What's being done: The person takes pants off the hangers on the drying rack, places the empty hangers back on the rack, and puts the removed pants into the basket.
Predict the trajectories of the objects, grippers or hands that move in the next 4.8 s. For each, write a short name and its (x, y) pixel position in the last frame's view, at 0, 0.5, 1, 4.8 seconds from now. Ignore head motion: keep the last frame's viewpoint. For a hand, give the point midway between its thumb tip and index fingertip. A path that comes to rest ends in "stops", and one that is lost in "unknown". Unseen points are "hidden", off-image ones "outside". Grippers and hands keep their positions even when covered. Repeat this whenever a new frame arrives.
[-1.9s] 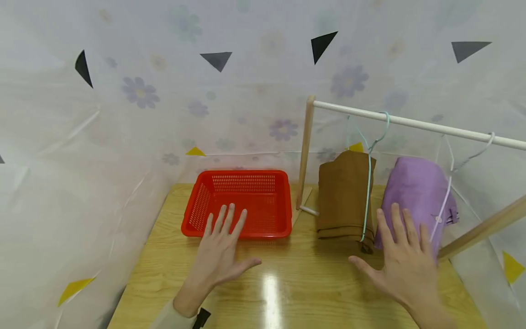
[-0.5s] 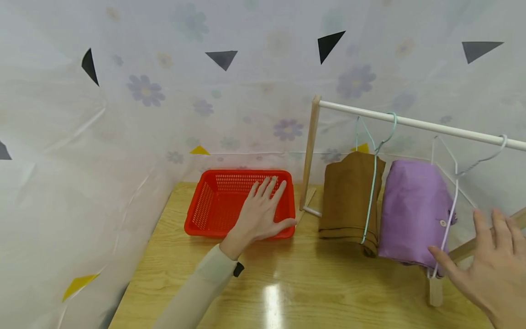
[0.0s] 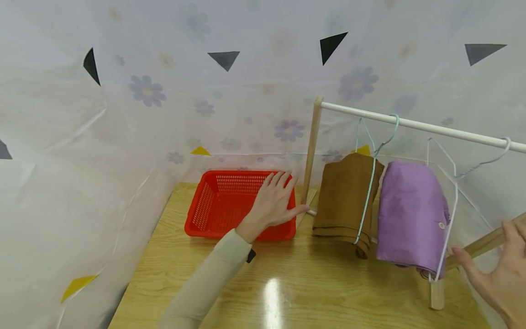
wooden drying rack with white rail: (427, 127) (427, 127) (427, 127) (414, 122)
left hand: (306, 190) (313, 181) (313, 175) (301, 177)
right hand: (485, 235) (498, 235) (507, 231) unknown

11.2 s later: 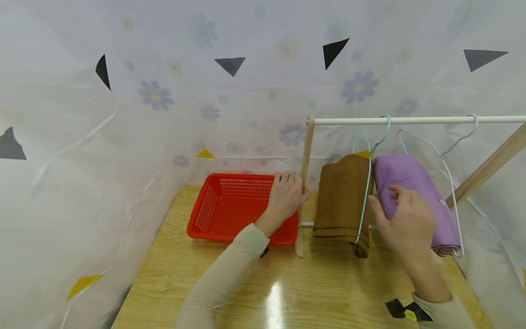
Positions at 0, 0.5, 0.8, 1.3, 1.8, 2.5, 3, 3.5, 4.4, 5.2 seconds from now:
right hand: (385, 193) (367, 198) (363, 202) (358, 212) (361, 214) (373, 214) (383, 215) (389, 216) (391, 210) (397, 213)

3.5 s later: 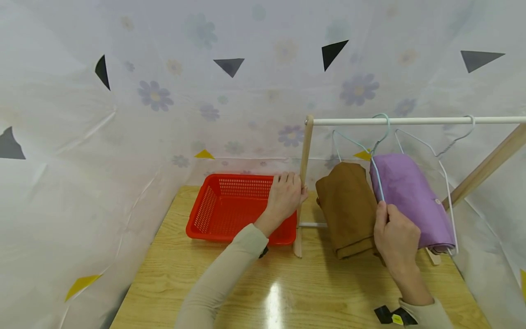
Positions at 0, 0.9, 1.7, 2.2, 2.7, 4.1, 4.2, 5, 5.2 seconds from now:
light teal hanger: (371, 154) (368, 149) (370, 147) (374, 153) (375, 160) (380, 172) stops
folded brown pants: (348, 209) (347, 207) (348, 209) (350, 214) (351, 220) (351, 228) stops
left hand: (302, 186) (302, 186) (302, 186) (302, 186) (302, 186) (306, 204) (306, 205) (309, 214) (312, 216)
right hand: (387, 216) (389, 209) (394, 213) (399, 221) (400, 230) (400, 244) (399, 245) (396, 248) (395, 249)

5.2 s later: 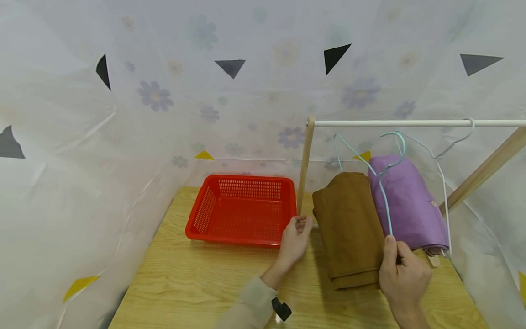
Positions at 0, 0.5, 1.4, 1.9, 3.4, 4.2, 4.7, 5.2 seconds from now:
light teal hanger: (379, 178) (376, 179) (372, 179) (376, 180) (385, 179) (390, 181) (394, 183) (402, 183)
folded brown pants: (349, 230) (348, 230) (346, 231) (346, 231) (344, 230) (342, 228) (341, 224) (339, 222)
left hand: (312, 217) (320, 220) (329, 219) (329, 218) (316, 205) (319, 202) stops
right hand: (395, 251) (392, 250) (388, 251) (392, 253) (398, 252) (405, 253) (413, 257) (420, 258)

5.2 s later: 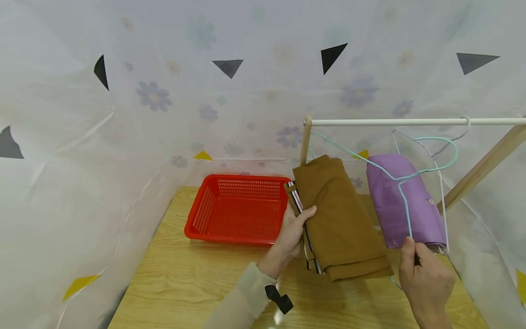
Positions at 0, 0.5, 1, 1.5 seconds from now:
folded brown pants: (337, 220) (334, 218) (338, 223) (343, 229)
left hand: (314, 198) (310, 197) (316, 201) (326, 207)

